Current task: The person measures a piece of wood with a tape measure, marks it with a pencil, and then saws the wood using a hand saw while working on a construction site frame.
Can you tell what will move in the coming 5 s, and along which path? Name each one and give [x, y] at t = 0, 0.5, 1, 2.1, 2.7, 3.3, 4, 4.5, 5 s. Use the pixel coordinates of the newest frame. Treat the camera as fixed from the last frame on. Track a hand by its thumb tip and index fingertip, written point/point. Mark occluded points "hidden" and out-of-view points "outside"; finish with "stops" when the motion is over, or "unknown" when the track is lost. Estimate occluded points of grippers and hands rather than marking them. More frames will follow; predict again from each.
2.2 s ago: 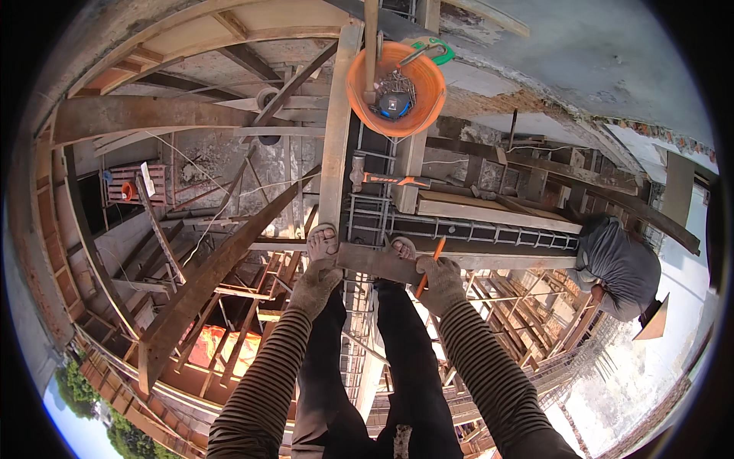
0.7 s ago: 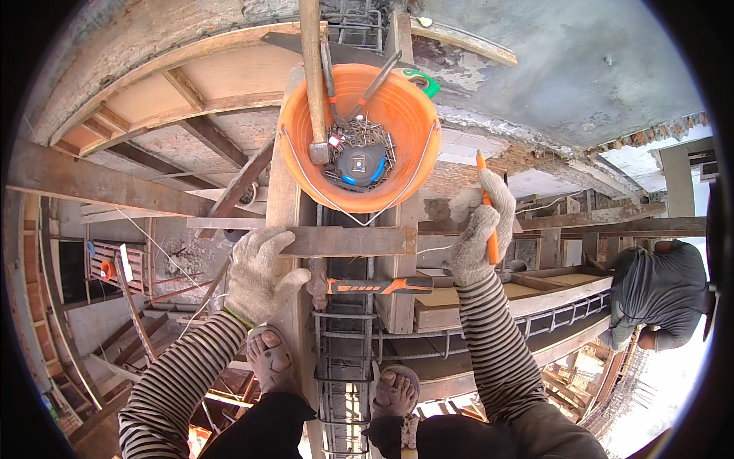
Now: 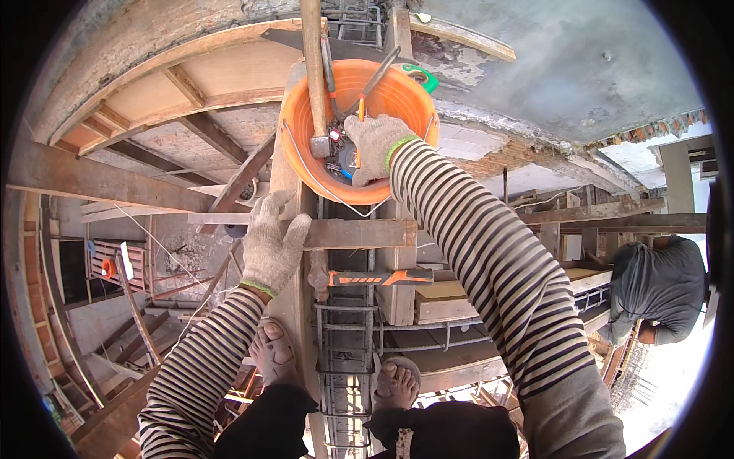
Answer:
orange carpenter pencil: [360, 126] [358, 124] [464, 266] [477, 296] [472, 288] [464, 289] [428, 309] [403, 333] [402, 329]
blue and black tape measure: [347, 162] [344, 150] [404, 262] [438, 284] [432, 279] [422, 279] [343, 329] [363, 340] [378, 324]
left hand: [301, 221]/[287, 196] [301, 232]/[287, 210] [343, 205]/[297, 166] [308, 151]/[313, 150] [319, 174]/[308, 144] [322, 164]/[313, 152] [348, 313]/[345, 297] [339, 306]/[374, 318] [369, 332]/[356, 301]
right hand: [365, 182]/[360, 135] [350, 154]/[354, 122] [418, 265]/[459, 253] [447, 285]/[472, 285] [439, 284]/[467, 281] [431, 282]/[458, 278] [406, 314]/[412, 307] [364, 378]/[389, 330] [378, 342]/[388, 320]

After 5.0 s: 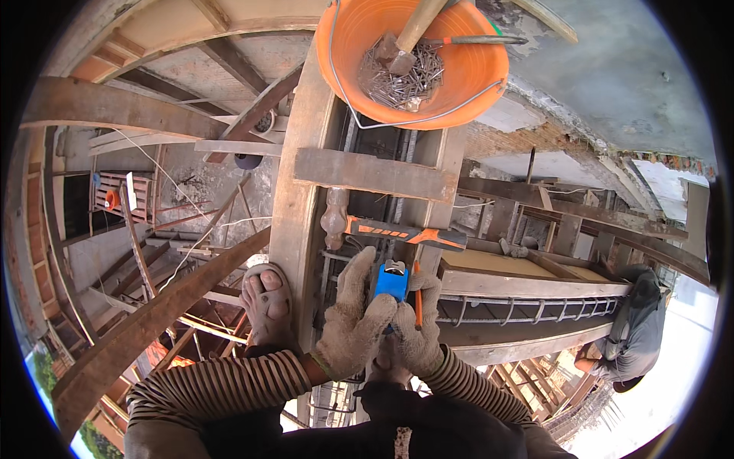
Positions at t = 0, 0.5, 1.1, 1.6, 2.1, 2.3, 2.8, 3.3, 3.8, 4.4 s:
orange carpenter pencil: [419, 298] [428, 283] [511, 206] [504, 182] [505, 181] [505, 181] [503, 188] [501, 188] [497, 203] [497, 188]
blue and black tape measure: [391, 287] [400, 295] [490, 213] [486, 191] [487, 189] [487, 190] [486, 195] [485, 195] [479, 207] [482, 194]
left hand: [383, 298]/[370, 257] [391, 285]/[388, 274] [290, 166]/[284, 176] [299, 159]/[287, 155] [342, 175]/[339, 149] [379, 180]/[370, 148] [397, 174]/[394, 155] stops
right hand: [389, 309]/[404, 284] [376, 329]/[415, 278] [472, 232]/[502, 205] [474, 210]/[495, 180] [475, 210]/[499, 182] [474, 210]/[500, 182] [472, 215]/[496, 184] [472, 215]/[494, 185] [466, 223]/[487, 196] [475, 212]/[491, 184]

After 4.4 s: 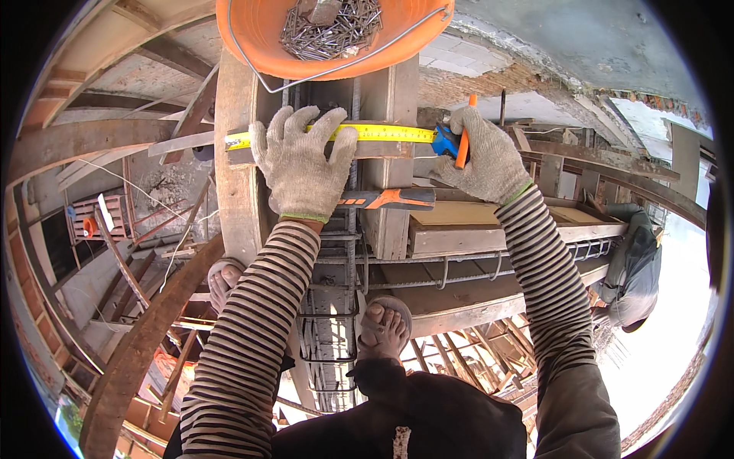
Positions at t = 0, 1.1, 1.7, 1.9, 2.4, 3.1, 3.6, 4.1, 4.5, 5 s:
orange carpenter pencil: [466, 134] [461, 113] [453, 124] [464, 126] [479, 137] [471, 132] [491, 137] [465, 150] [407, 180] [408, 186]
blue and black tape measure: [450, 142] [436, 130] [429, 135] [435, 138] [438, 140] stops
left hand: [348, 134]/[336, 116] [351, 131]/[337, 114] [351, 134]/[339, 114] [352, 135]/[341, 114] [364, 140]/[353, 109] [346, 126]/[349, 123] [349, 129]/[345, 122] [349, 129]/[345, 125] [345, 130]/[345, 124] [352, 130]/[350, 126]
right hand: [445, 163]/[458, 130] [432, 158]/[449, 118] [423, 162]/[441, 117] [420, 163]/[450, 122] [432, 160]/[465, 127] [428, 154]/[459, 125] [464, 119]/[473, 112] [437, 133]/[442, 130] [378, 170]/[389, 153] [375, 166]/[384, 149]

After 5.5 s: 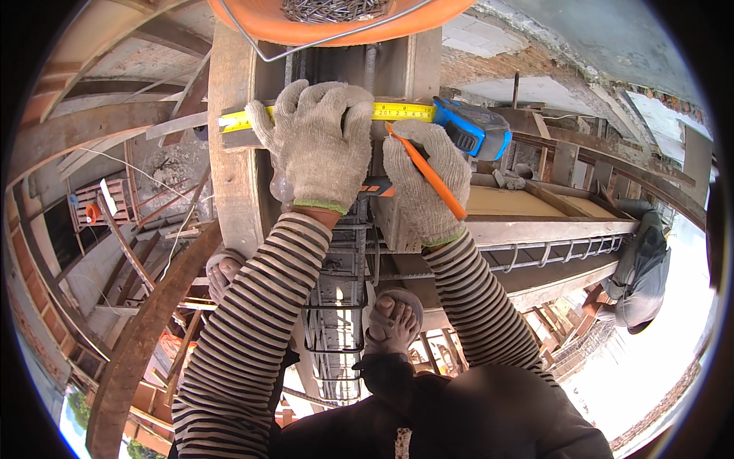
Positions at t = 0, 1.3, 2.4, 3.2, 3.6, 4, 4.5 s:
orange carpenter pencil: [425, 171] [422, 168] [421, 169] [500, 79] outside [346, 21] [346, 21]
blue and black tape measure: [474, 129] [474, 129] [474, 129] [474, 129] [474, 129] [461, 139] [443, 153]
left hand: [364, 111]/[357, 102] [363, 109]/[357, 102] [363, 108]/[357, 103] [361, 110]/[356, 104] [368, 110]/[359, 104] [363, 114]/[360, 106] [332, 148]/[307, 106]
right hand: [387, 150]/[398, 129] [385, 148]/[396, 131] [384, 146]/[396, 131] [457, 117]/[459, 75] outside [434, 173]/[453, 106] [422, 185]/[439, 114]

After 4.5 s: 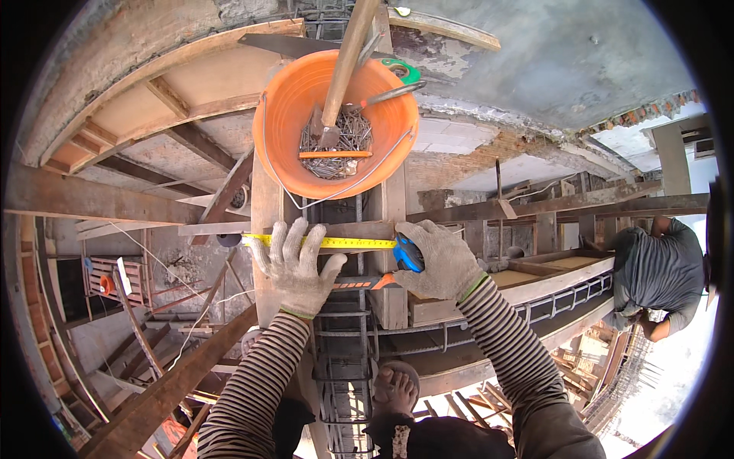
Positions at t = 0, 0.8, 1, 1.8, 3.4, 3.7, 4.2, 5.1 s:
short wooden plank: [347, 233] [345, 236] [349, 239] [356, 242] [388, 243] [387, 235] [400, 199] [396, 220]
blue and black tape measure: [411, 252] [448, 156] [417, 144] [320, 150] [337, 153] stops
green-handled hand saw: [330, 47] [330, 47] [330, 47] [330, 47] [548, 110] [580, 129] [526, 223] [609, 261]
left hand: [338, 257]/[321, 230] [346, 273]/[341, 225] [345, 267]/[343, 220] [348, 261]/[345, 217] [384, 267]/[387, 214] [390, 262]/[388, 204] [399, 199]/[379, 160] [404, 210]/[381, 181]
right hand: [399, 277]/[406, 226] [426, 181]/[441, 123] [405, 177]/[414, 107] [326, 133]/[323, 104] [566, 187]/[572, 185] [583, 207]/[584, 206] [516, 311]/[526, 313] [585, 357]/[593, 349]

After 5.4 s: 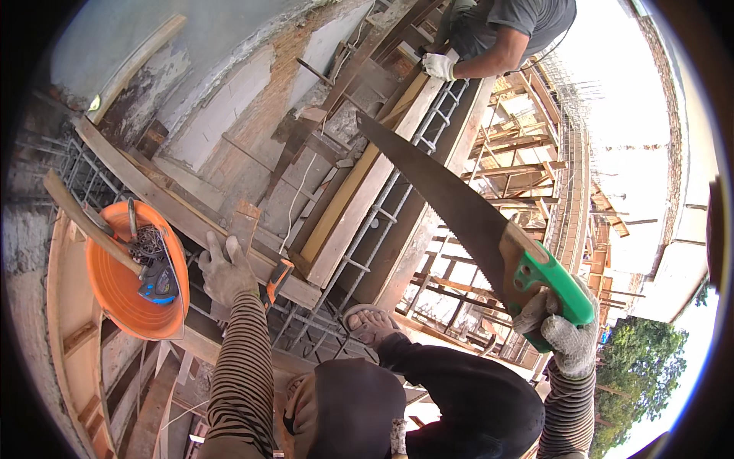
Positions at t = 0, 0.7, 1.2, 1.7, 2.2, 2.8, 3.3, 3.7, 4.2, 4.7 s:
short wooden plank: [237, 244] [244, 240] [264, 253] [267, 254] [259, 253] [261, 252] [259, 258] [248, 270] stops
green-handled hand saw: [482, 229] [325, 287] [373, 271] [368, 285] [358, 276] [305, 295] [311, 276] [324, 273] [341, 278] [356, 267]
left hand: [232, 234]/[208, 232] [237, 238]/[205, 240] [256, 249]/[237, 256] [281, 263]/[254, 253] [271, 263]/[243, 249] [253, 256]/[212, 242] [247, 259]/[211, 252] [187, 323]/[188, 315] [96, 324]/[105, 317] [166, 319]/[171, 309]
right hand: [545, 318]/[542, 292] [401, 339]/[408, 323] [425, 319]/[423, 302] [425, 324]/[416, 311] [415, 330]/[420, 313] [387, 349]/[396, 334] [381, 336]/[394, 329] [377, 333]/[386, 329] [386, 340]/[391, 332] [392, 338]/[398, 329]

